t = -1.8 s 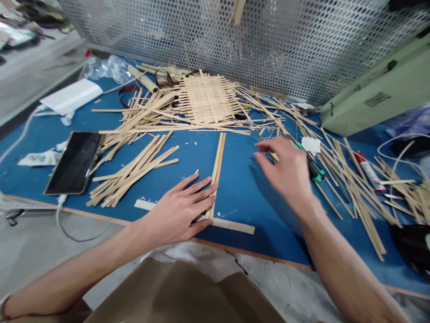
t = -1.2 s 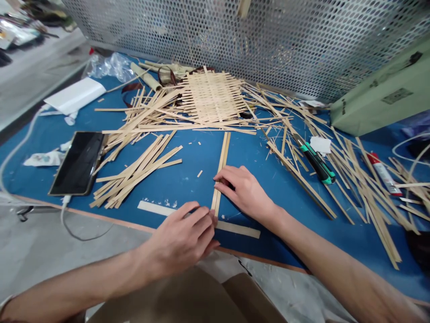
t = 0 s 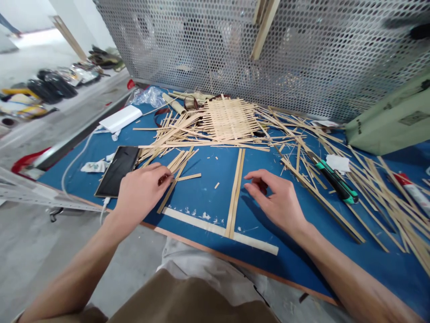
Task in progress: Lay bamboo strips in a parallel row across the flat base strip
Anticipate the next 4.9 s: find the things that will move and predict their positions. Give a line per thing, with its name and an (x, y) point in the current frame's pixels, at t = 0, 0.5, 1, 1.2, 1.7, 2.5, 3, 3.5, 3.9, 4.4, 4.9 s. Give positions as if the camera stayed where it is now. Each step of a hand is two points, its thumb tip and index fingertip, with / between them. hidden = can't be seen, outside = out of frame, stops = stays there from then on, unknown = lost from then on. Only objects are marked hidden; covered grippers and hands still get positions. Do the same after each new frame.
flat bamboo strip: hidden (224, 196) (217, 174) (220, 174) (238, 184) (225, 190) stops
flat bamboo strip: hidden (216, 199) (217, 171) (220, 171) (211, 179) (214, 186) (219, 190) (219, 190) (219, 189) (222, 190) (224, 188)
left hand: (171, 174)/(170, 181) (228, 197)/(217, 204) (215, 189)/(212, 196) (215, 190)/(214, 196) (210, 191)/(220, 183) (208, 226)/(220, 208) (214, 231)/(224, 209) (213, 231)/(221, 216) (213, 235)/(221, 220) (221, 233)/(225, 220) (223, 231)/(224, 221)
right hand: (247, 183)/(245, 183) (220, 185)/(222, 188) (212, 185)/(216, 194) (215, 184)/(221, 195) (234, 172)/(239, 143) (231, 176)/(231, 164) (230, 175)/(230, 165) (229, 168)/(225, 162) (229, 159)/(226, 157) (230, 164)/(228, 159) (237, 161)/(232, 156)

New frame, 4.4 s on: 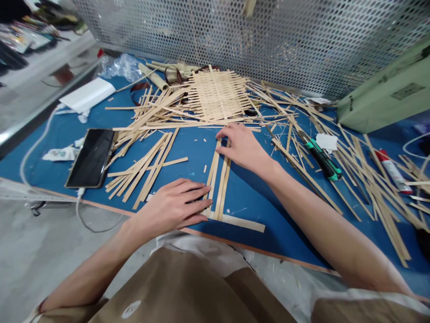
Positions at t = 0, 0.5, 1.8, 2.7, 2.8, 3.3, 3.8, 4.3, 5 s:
left hand: (209, 217)/(214, 204) (212, 215)/(213, 204) (215, 216)/(219, 202) (214, 216)/(218, 204) (213, 215)/(218, 205) (214, 215)/(219, 204) (211, 227)/(215, 207) (211, 230)/(215, 213) (209, 230)/(215, 214)
right hand: (220, 147)/(217, 141) (227, 143)/(221, 137) (225, 140)/(228, 141) (227, 138)/(226, 143) (226, 139)/(227, 143) (217, 150)/(226, 141) (216, 152)/(226, 140) (216, 150)/(227, 140) (216, 149)/(228, 143)

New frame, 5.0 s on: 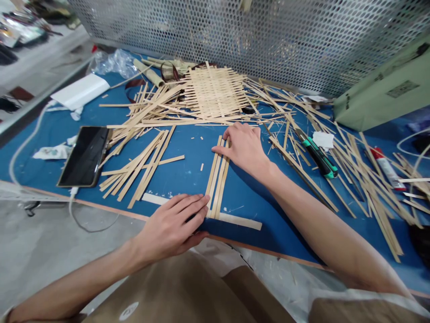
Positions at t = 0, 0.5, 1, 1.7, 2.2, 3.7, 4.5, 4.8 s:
flat bamboo strip: hidden hidden hidden hidden hidden (147, 41) (197, 127) (216, 172)
flat bamboo strip: hidden hidden hidden hidden hidden (177, 106) (203, 130) (220, 167)
left hand: (206, 229)/(211, 212) (202, 214)/(212, 214) (205, 226)/(213, 213) (204, 229)/(212, 214) (207, 238)/(213, 208) (166, 156)/(172, 166) (193, 182)/(201, 186) (208, 194)/(214, 167)
right hand: (213, 147)/(225, 141) (214, 146)/(225, 141) (214, 145)/(225, 141) (197, 141)/(196, 137) (143, 167)/(147, 174) (169, 116)/(189, 86) (179, 143)/(182, 151) (222, 136)/(227, 138)

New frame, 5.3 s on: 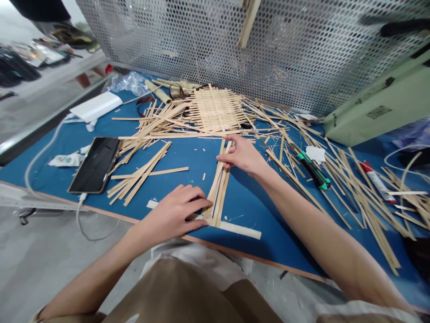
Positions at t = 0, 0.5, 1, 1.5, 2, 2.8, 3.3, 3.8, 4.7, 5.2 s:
flat bamboo strip: (220, 176) (221, 176) (221, 180) (220, 179) (226, 178) (234, 178) (240, 181) (241, 178) (234, 184) (234, 184)
left hand: (207, 219)/(214, 209) (207, 219)/(213, 211) (206, 219)/(214, 207) (207, 220)/(212, 210) (207, 223)/(215, 207) (225, 224)/(230, 219) (224, 226)/(231, 218) (226, 228)/(235, 217) (229, 228)/(233, 223) (229, 226)/(234, 220)
right hand: (217, 159)/(220, 141) (222, 154)/(224, 144) (223, 153)/(218, 146) (219, 156)/(218, 151) (233, 144)/(234, 142) (236, 152)/(238, 150) (245, 144)/(244, 137) (240, 149)/(241, 142) (237, 158)/(235, 155) (234, 156)/(234, 153)

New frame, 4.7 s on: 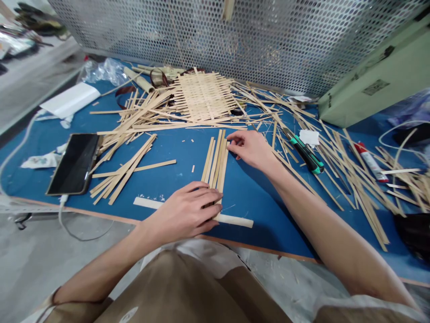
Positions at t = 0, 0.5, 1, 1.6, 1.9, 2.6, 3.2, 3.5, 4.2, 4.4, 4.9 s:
flat bamboo strip: hidden hidden hidden hidden hidden hidden hidden hidden (111, 144) (150, 153) (190, 178)
flat bamboo strip: hidden hidden hidden hidden hidden hidden hidden hidden (109, 146) (148, 154) (182, 181)
left hand: (219, 219)/(225, 214) (220, 217)/(225, 211) (219, 225)/(224, 216) (221, 234)/(230, 212) (229, 237)/(238, 204) (230, 238)/(240, 211) (138, 165)/(142, 170) (133, 158)/(136, 158) (116, 133)/(115, 123) (152, 144)/(150, 130) (192, 169)/(193, 155)
right hand: (228, 147)/(225, 144) (225, 145)/(225, 142) (225, 146)/(226, 143) (225, 145)/(225, 141) (287, 122)/(280, 125) (281, 158)/(283, 164) (286, 150)/(291, 152) (285, 150)/(290, 151) (293, 140)/(295, 142) (246, 145)/(246, 149) (181, 156)/(186, 148)

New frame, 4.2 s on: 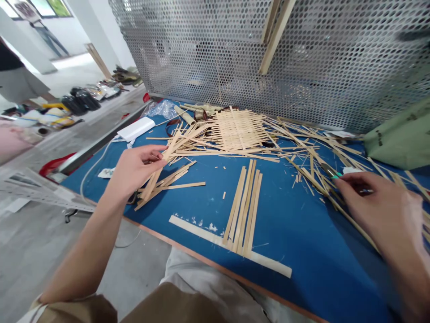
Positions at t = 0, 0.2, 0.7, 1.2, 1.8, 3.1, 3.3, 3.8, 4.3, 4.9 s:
flat bamboo strip: (161, 166) (191, 178) (225, 206) (234, 205) (228, 203) stops
flat bamboo strip: (159, 167) (189, 178) (217, 208) (213, 201) (222, 200) (226, 201) stops
left hand: (169, 160)/(167, 150) (198, 173)/(195, 160) (230, 200)/(231, 186) (222, 195)/(223, 191) (229, 195)/(231, 192) (222, 243)/(235, 222) (221, 244)/(236, 223) (220, 242)/(234, 228) (221, 243)/(232, 227) (221, 242)/(232, 225)
right hand: (337, 182)/(339, 183) (285, 184)/(284, 186) (222, 187)/(226, 179) (234, 186)/(234, 169) (234, 183)/(227, 170) (236, 176)/(236, 172) (246, 171)/(242, 170) (248, 171)/(241, 169) (244, 174)/(238, 172) (226, 180)/(231, 176)

